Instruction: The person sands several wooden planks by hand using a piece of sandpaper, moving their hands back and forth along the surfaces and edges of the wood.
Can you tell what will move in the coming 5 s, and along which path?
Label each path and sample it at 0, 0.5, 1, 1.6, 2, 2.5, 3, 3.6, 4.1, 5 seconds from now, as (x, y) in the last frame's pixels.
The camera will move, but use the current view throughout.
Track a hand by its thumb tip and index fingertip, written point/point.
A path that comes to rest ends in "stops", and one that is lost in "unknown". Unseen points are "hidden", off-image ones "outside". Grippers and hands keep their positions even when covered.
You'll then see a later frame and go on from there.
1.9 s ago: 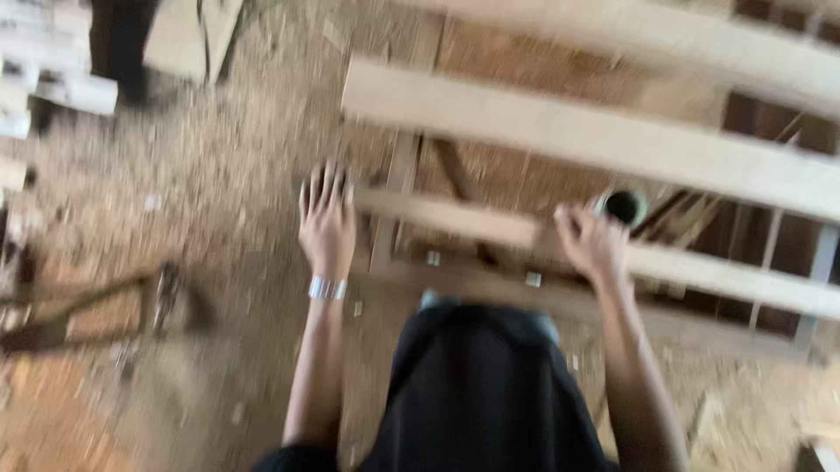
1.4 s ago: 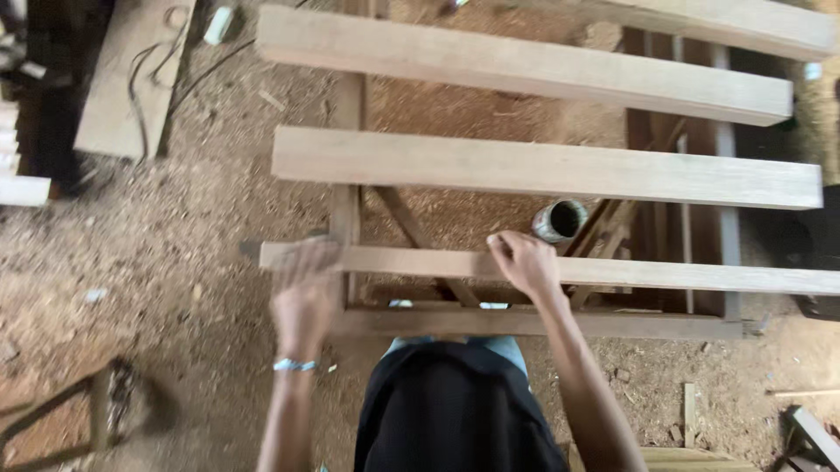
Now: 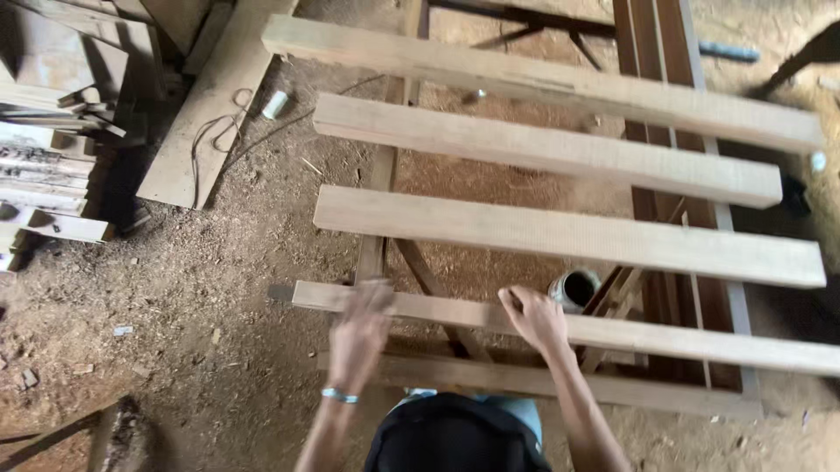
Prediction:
dark piece of sandpaper: (377, 290) (444, 295) (319, 267) (341, 287) (545, 285) (460, 287) (543, 295) (532, 300) (354, 279) (379, 281)
left hand: (383, 311)/(385, 286) (447, 313)/(451, 294) (343, 276)/(339, 266) (371, 292)/(360, 271) (550, 302)/(548, 283) (483, 292)/(466, 271) (551, 324)/(554, 311) (536, 322)/(539, 297) (378, 279)/(368, 265) (384, 299)/(380, 278)
right hand: (501, 292)/(508, 293) (505, 293)/(512, 292) (504, 290)/(511, 294) (632, 309)/(629, 301) (636, 303)/(628, 294) (631, 306)/(626, 295) (631, 306)/(631, 305) (593, 294)/(588, 285) (569, 292)/(567, 287) (562, 285)/(567, 291)

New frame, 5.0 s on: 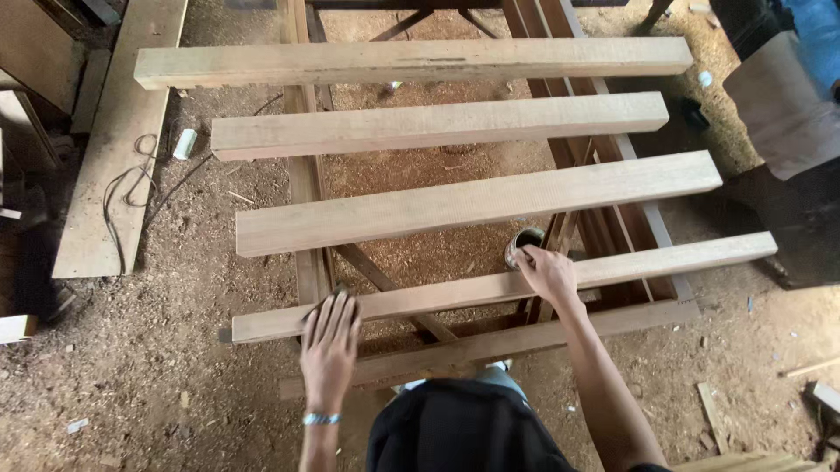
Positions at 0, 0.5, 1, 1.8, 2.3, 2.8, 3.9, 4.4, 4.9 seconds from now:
dark piece of sandpaper: (336, 304) (326, 297) (270, 317) (311, 284) (251, 321) (369, 309) (273, 297) (518, 268) (514, 276)
left hand: (346, 321)/(337, 301) (346, 305)/(337, 287) (298, 312)/(285, 296) (332, 292)/(326, 278) (277, 313)/(267, 295) (383, 321)/(382, 308) (297, 294)/(280, 283) (521, 282)/(528, 255) (509, 305)/(508, 283)
right hand: (516, 254)/(524, 259) (520, 254)/(526, 258) (525, 256)/(532, 260) (530, 257)/(536, 258) (525, 254)/(536, 264) (527, 251)/(539, 267) (515, 247)/(515, 256) (554, 244)/(544, 238) (511, 274)/(516, 248)

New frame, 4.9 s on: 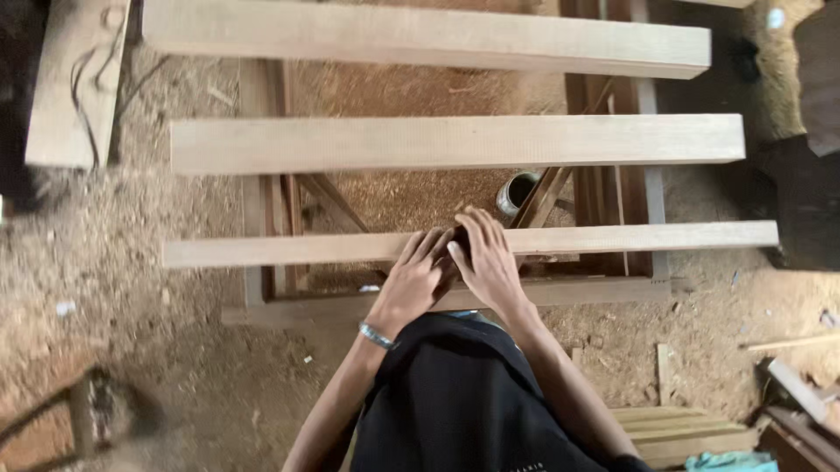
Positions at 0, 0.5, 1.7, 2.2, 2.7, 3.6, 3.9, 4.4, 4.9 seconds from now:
dark piece of sandpaper: (458, 244) (450, 232) (498, 235) (562, 229) (472, 237) (445, 199) (433, 216) (427, 219) (404, 213)
left hand: (448, 275)/(450, 251) (416, 260)/(393, 206) (413, 270)/(379, 231) (411, 267)/(374, 226) (412, 265)/(378, 227) (399, 257)/(376, 218) (383, 259)/(375, 219) (385, 254)/(375, 217) (390, 250)/(375, 217)
right hand: (454, 242)/(464, 212) (444, 239)/(457, 205) (475, 252)/(510, 202) (539, 235)/(571, 201) (462, 246)/(488, 207) (434, 203)/(456, 172) (427, 226)/(446, 192) (424, 225)/(443, 191) (400, 217)/(416, 181)

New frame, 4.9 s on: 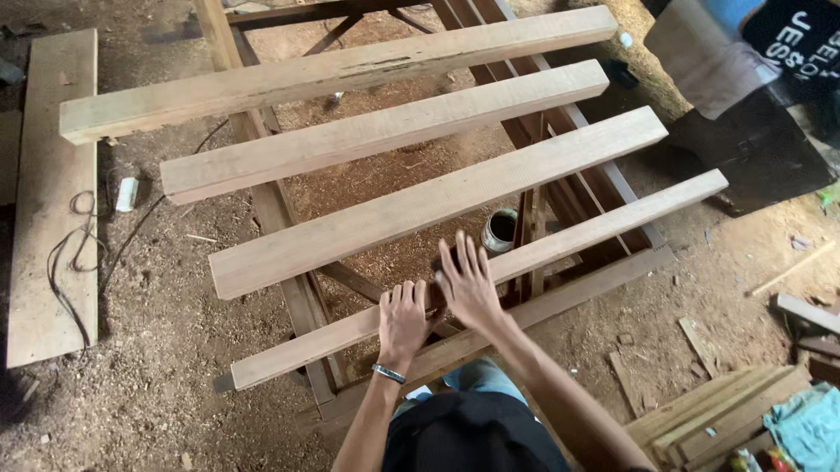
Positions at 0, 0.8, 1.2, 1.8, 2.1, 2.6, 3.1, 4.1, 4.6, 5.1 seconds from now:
dark piece of sandpaper: (446, 269) (500, 264) (502, 248) (531, 227) (532, 254) (512, 240) (542, 217) (535, 252) (516, 248) (528, 229)
left hand: (443, 305)/(421, 280) (452, 310)/(417, 284) (471, 297)/(459, 254) (500, 288)/(457, 258) (502, 285)/(457, 261) (483, 287)/(451, 266) (494, 287)/(454, 264) (483, 291)/(451, 268) (486, 289)/(455, 260) (495, 283)/(453, 260)
right hand: (443, 273)/(449, 239) (497, 269)/(508, 236) (491, 256)/(502, 219) (524, 241)/(528, 208) (534, 265)/(528, 233) (510, 248)/(510, 217) (539, 225)/(549, 196) (524, 259)/(529, 229) (516, 260)/(515, 228) (525, 239)/(524, 210)

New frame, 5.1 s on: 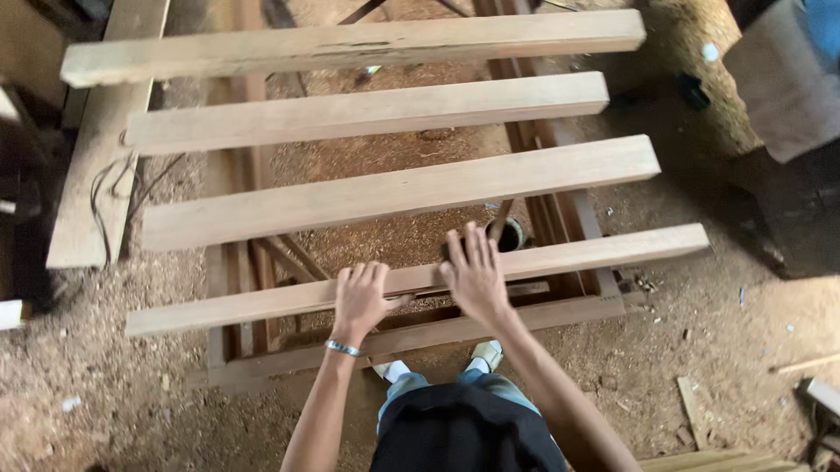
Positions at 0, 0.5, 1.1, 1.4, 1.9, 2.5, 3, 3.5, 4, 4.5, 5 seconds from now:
dark piece of sandpaper: (455, 250) (506, 230) (511, 238) (436, 259) (437, 251) (445, 242) (474, 236) (517, 242) (490, 259) (513, 237) (580, 227)
left hand: (415, 300)/(383, 269) (418, 298)/(380, 271) (413, 302)/(378, 274) (407, 302)/(377, 277) (397, 306)/(375, 277) (393, 306)/(371, 278) (397, 295)/(375, 278) (364, 255)/(364, 284) (341, 235)/(334, 264) (333, 235)/(332, 260) (330, 236)/(330, 262)
right hand: (449, 261)/(456, 230) (494, 237)/(505, 207) (497, 249)/(509, 218) (433, 265)/(438, 233) (424, 261)/(442, 231) (432, 250)/(453, 223) (459, 241)/(479, 215) (499, 255)/(512, 222) (485, 272)/(491, 236) (503, 250)/(512, 218) (570, 228)/(588, 201)

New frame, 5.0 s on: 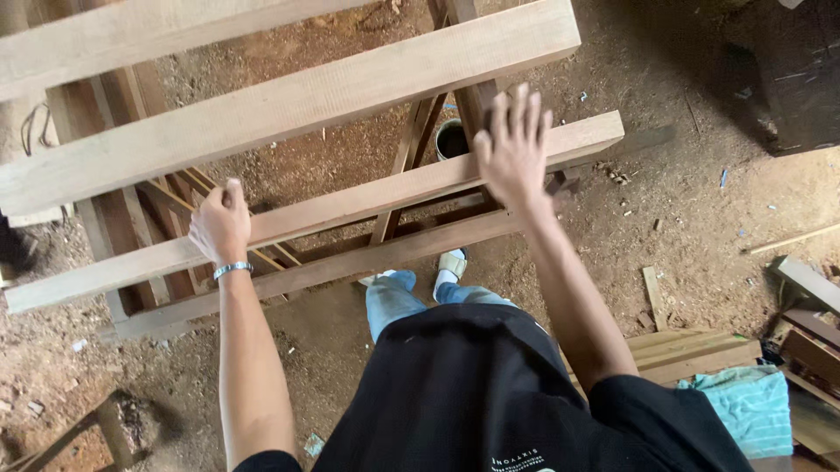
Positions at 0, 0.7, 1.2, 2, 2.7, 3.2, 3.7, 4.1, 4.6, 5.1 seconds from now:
dark piece of sandpaper: (503, 125) (550, 126) (549, 121) (565, 118) (567, 136) (567, 127) (577, 115) (577, 98) (588, 129) (591, 142)
left hand: (229, 177)/(237, 206) (230, 173)/(244, 200) (231, 166)/(241, 194) (234, 176)/(243, 206) (247, 197)/(252, 216) (238, 195)/(249, 224) (235, 184)/(244, 206) (238, 180)/(231, 190) (222, 204)/(189, 216) (224, 199)/(204, 213)
right hand: (489, 129)/(510, 91) (553, 124)/(574, 90) (548, 128)/(563, 94) (556, 123)/(580, 92) (575, 130)/(602, 102) (569, 124)/(594, 97) (582, 108)/(605, 78) (580, 93)/(597, 57) (585, 131)/(592, 93) (594, 142)/(604, 105)

